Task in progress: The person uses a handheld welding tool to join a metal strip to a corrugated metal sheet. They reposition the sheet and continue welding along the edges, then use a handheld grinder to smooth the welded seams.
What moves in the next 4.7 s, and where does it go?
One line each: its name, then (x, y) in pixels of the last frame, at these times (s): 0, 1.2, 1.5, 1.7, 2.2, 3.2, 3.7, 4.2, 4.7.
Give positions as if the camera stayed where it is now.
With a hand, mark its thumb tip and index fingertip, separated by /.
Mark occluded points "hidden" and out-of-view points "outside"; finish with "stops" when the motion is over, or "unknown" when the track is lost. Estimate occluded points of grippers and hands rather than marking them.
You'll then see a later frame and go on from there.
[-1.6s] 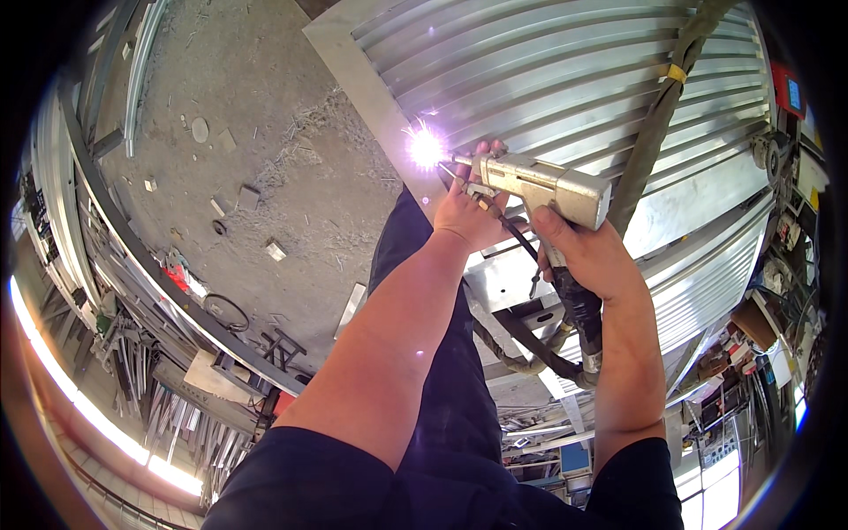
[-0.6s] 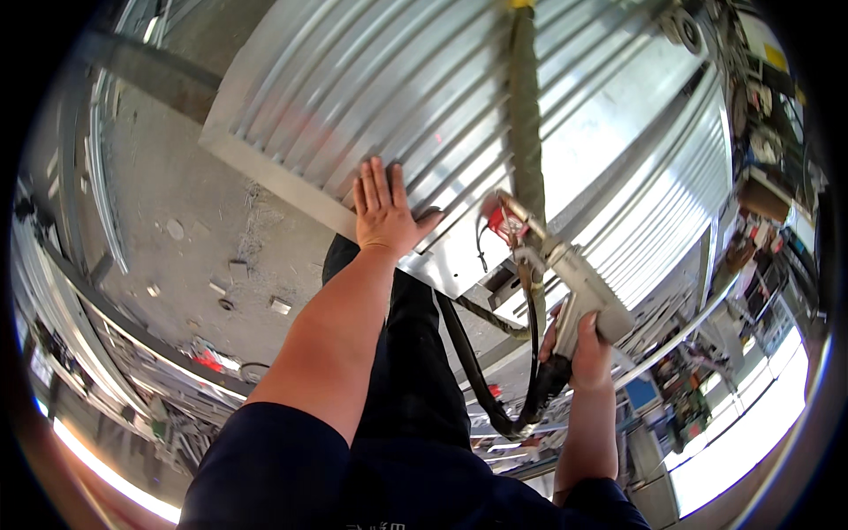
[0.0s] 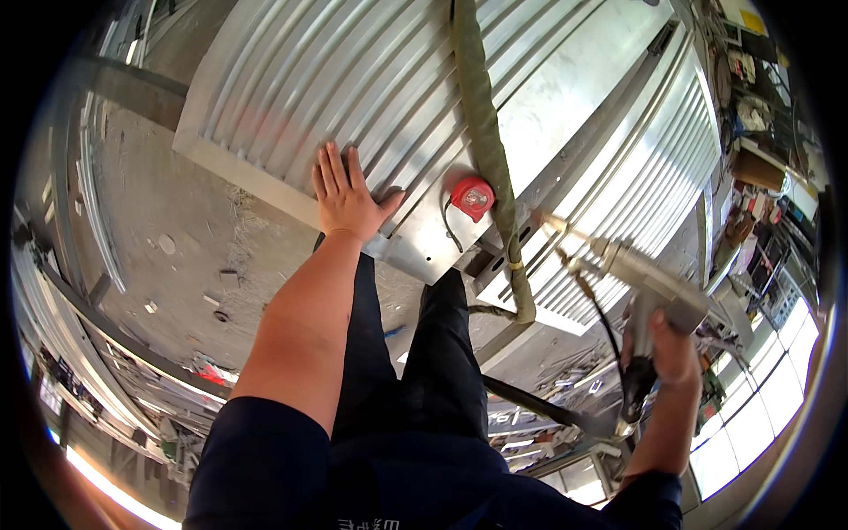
silver handheld laser welding gun: (647, 281) (374, 167) (372, 170) (371, 170) (379, 168) (403, 183) (402, 183) (405, 181) (414, 191)
left hand: (397, 192)/(348, 147) (426, 197)/(395, 163) (424, 198)/(397, 163) (422, 196)/(398, 162) (422, 195)/(399, 168) (424, 191)/(401, 164) (422, 192)/(402, 165) (421, 194)/(404, 169) (422, 192)/(399, 160)
right hand: (656, 311)/(634, 301) (368, 207)/(390, 200) (366, 209)/(393, 202) (365, 210)/(390, 200) (377, 209)/(391, 202) (399, 220)/(417, 214) (397, 224)/(418, 217) (400, 225)/(420, 215) (411, 230)/(425, 221)

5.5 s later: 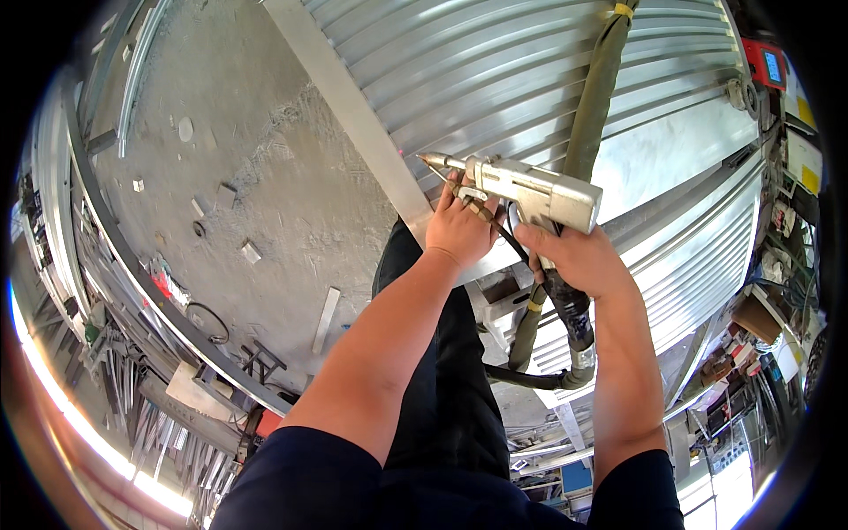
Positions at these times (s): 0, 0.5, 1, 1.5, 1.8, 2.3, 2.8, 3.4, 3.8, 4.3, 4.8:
silver handheld laser welding gun: (538, 193) (526, 188) (521, 186) (519, 188) (521, 192) (541, 209) (535, 220) (528, 218) (529, 218) (533, 223) (560, 237)
left hand: (498, 218)/(493, 196) (487, 222)/(489, 205) (486, 224)/(488, 211) (490, 224)/(487, 191) (491, 219)/(485, 191) (500, 216)/(494, 176) (497, 218)/(511, 187) (497, 218)/(512, 188) (496, 217)/(506, 190) (489, 216)/(509, 194) (497, 229)/(514, 192)
right hand: (517, 234)/(522, 231) (504, 221)/(508, 220) (500, 224)/(505, 223) (497, 226)/(501, 217) (499, 229)/(508, 230) (518, 246)/(524, 243) (517, 255)/(522, 249) (509, 251)/(513, 245) (508, 252)/(514, 243) (512, 259)/(515, 245) (541, 272)/(544, 254)

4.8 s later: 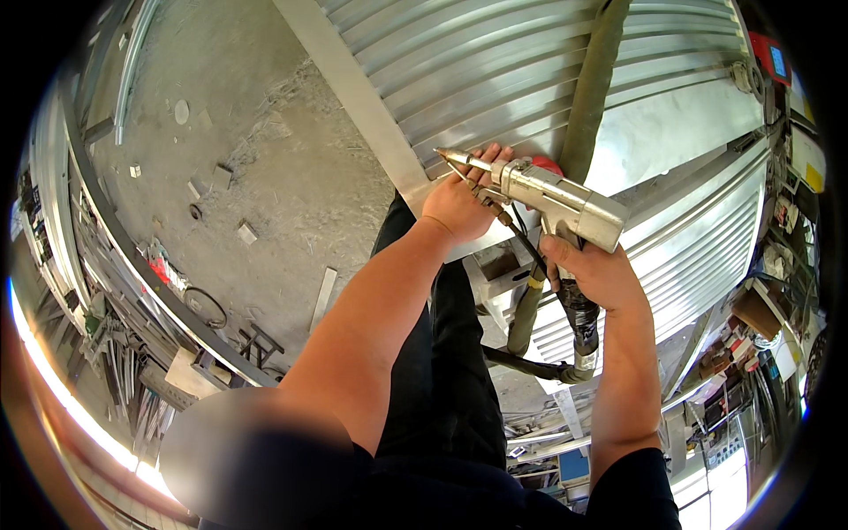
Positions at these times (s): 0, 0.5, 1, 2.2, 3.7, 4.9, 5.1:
silver handheld laser welding gun: (562, 204) (611, 221) (540, 206) (535, 211) (590, 498) hidden hidden
olive green sleeved welding cable: (584, 119) (584, 119) (584, 119) (584, 119) (718, 367) (488, 441) (467, 455)
left hand: (495, 200)/(512, 163) (441, 285)/(429, 274) (430, 306)/(412, 302) (431, 306)/(413, 300) (474, 487)/(483, 460) unknown
right hand: (542, 240)/(544, 223) (585, 260)/(587, 253) (518, 244)/(524, 237) (516, 248)/(520, 236) (521, 523)/(564, 495) (362, 309)/(359, 300) (343, 286)/(347, 282)

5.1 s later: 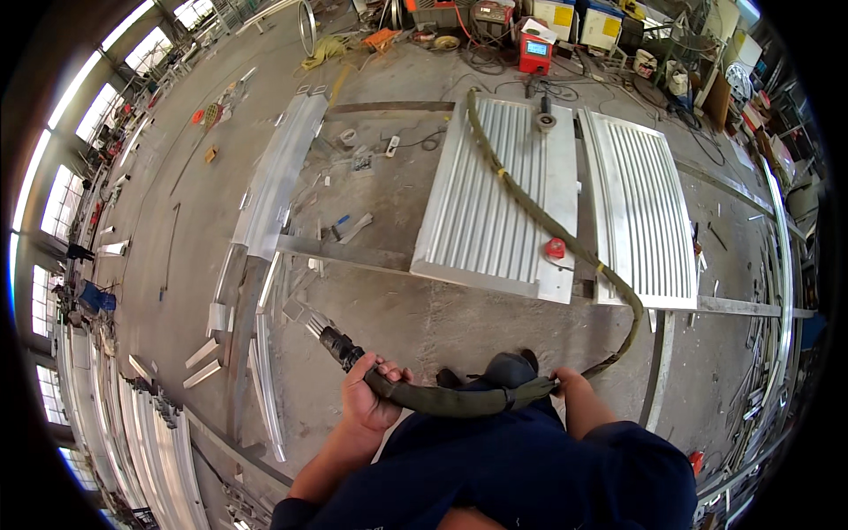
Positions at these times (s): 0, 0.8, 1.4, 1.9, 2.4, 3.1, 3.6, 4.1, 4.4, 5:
silver handheld laser welding gun: (318, 327) (259, 174) (303, 105) (370, 80) (364, 70) (372, 46) (411, 21) (480, 22) (516, 26) (482, 53)
olive green sleeved welding cable: (620, 289) (599, 286) (633, 310) (602, 121) (319, 179) (365, 204) (431, 169) (341, 184) (339, 132) (377, 156)
left hand: (369, 352)/(378, 362) (271, 188)/(272, 198) (305, 108)/(300, 115) (363, 85)/(357, 88) (358, 78)/(352, 80) (368, 48)/(362, 50) (407, 21)/(401, 22) (473, 20)/(466, 18) (501, 25)/(496, 23) (434, 52)/(427, 57)
right hand: (548, 377)/(549, 380) (570, 328)/(555, 322) (591, 421)/(583, 414) outside (300, 523)/(308, 506) (340, 352)/(343, 350) (406, 301)/(405, 306) (302, 238)/(301, 242) (310, 168)/(304, 173) (478, 48)/(489, 65)

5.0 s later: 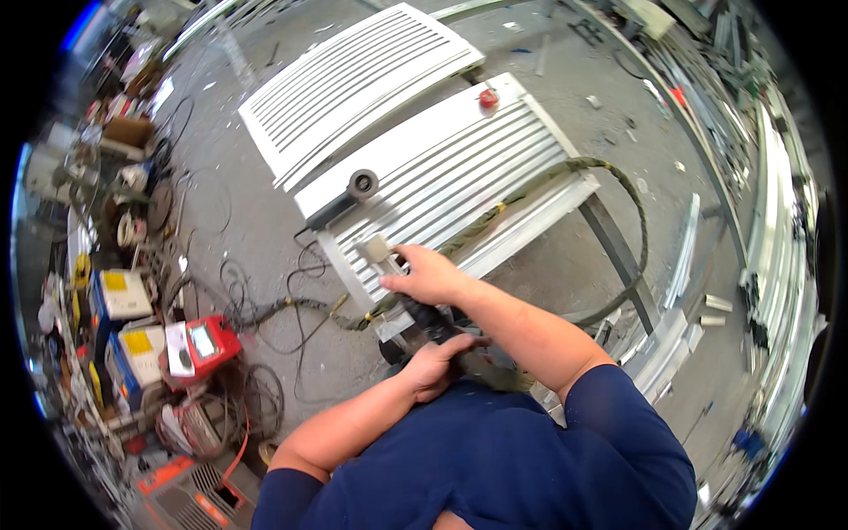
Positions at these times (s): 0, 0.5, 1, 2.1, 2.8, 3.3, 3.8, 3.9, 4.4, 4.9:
silver handheld laser welding gun: (391, 269) (455, 270) (494, 302) (604, 260) (647, 264) (660, 207) (612, 151) (608, 156) (541, 121) (533, 167)
olive green sleeved welding cable: (641, 219) (549, 165) (535, 182) (604, 156) (589, 153) (580, 211) (591, 203) stops
left hand: (470, 334)/(482, 340) (422, 338)/(405, 328) (417, 367)/(412, 355) (378, 390)/(363, 389) (483, 239)/(464, 231) (562, 280)/(548, 262) (500, 271)/(476, 267) (498, 276)/(471, 267) (500, 280)/(473, 264) (495, 274)/(472, 262)
right hand: (385, 283)/(393, 253) (445, 292)/(451, 289) (477, 331)/(488, 319) (595, 274)/(593, 274) (640, 274)/(637, 276) (655, 219)/(652, 227) (615, 163)/(607, 166) (609, 170)/(606, 170) (554, 131)/(547, 128) (542, 173)/(537, 172)

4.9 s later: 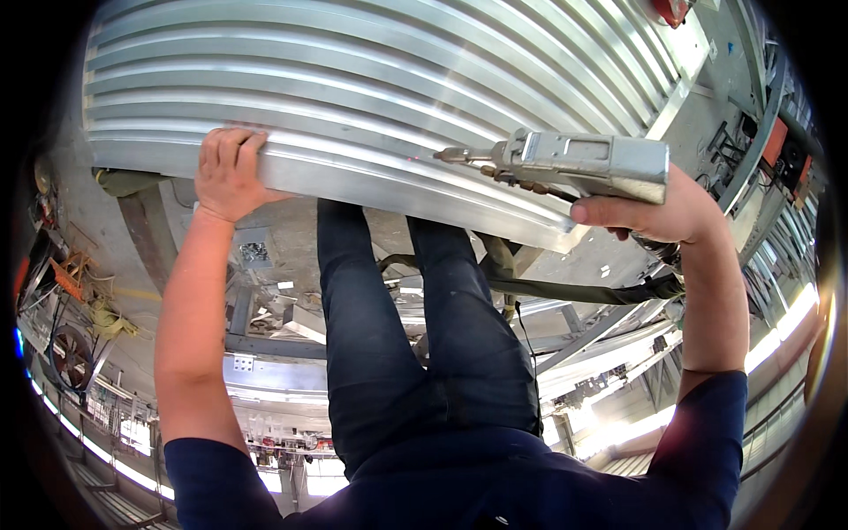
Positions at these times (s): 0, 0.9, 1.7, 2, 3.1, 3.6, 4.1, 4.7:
silver handheld laser welding gun: (583, 166) (448, 141) (402, 134) (402, 135) (442, 141) (424, 118) (408, 123) (417, 127)
left hand: (291, 178)/(264, 132) (289, 164)/(274, 132) (287, 162)/(271, 131) (274, 157)/(272, 133) (299, 175)/(271, 132) (295, 168)/(272, 130) (269, 157)/(273, 131) (269, 155)/(271, 133)
right hand: (578, 215)/(569, 174) (444, 197)/(451, 153) (386, 194)/(404, 151) (385, 195)/(401, 151) (423, 195)/(437, 155) (403, 170)/(425, 144) (384, 177)/(409, 145) (399, 185)/(417, 149)

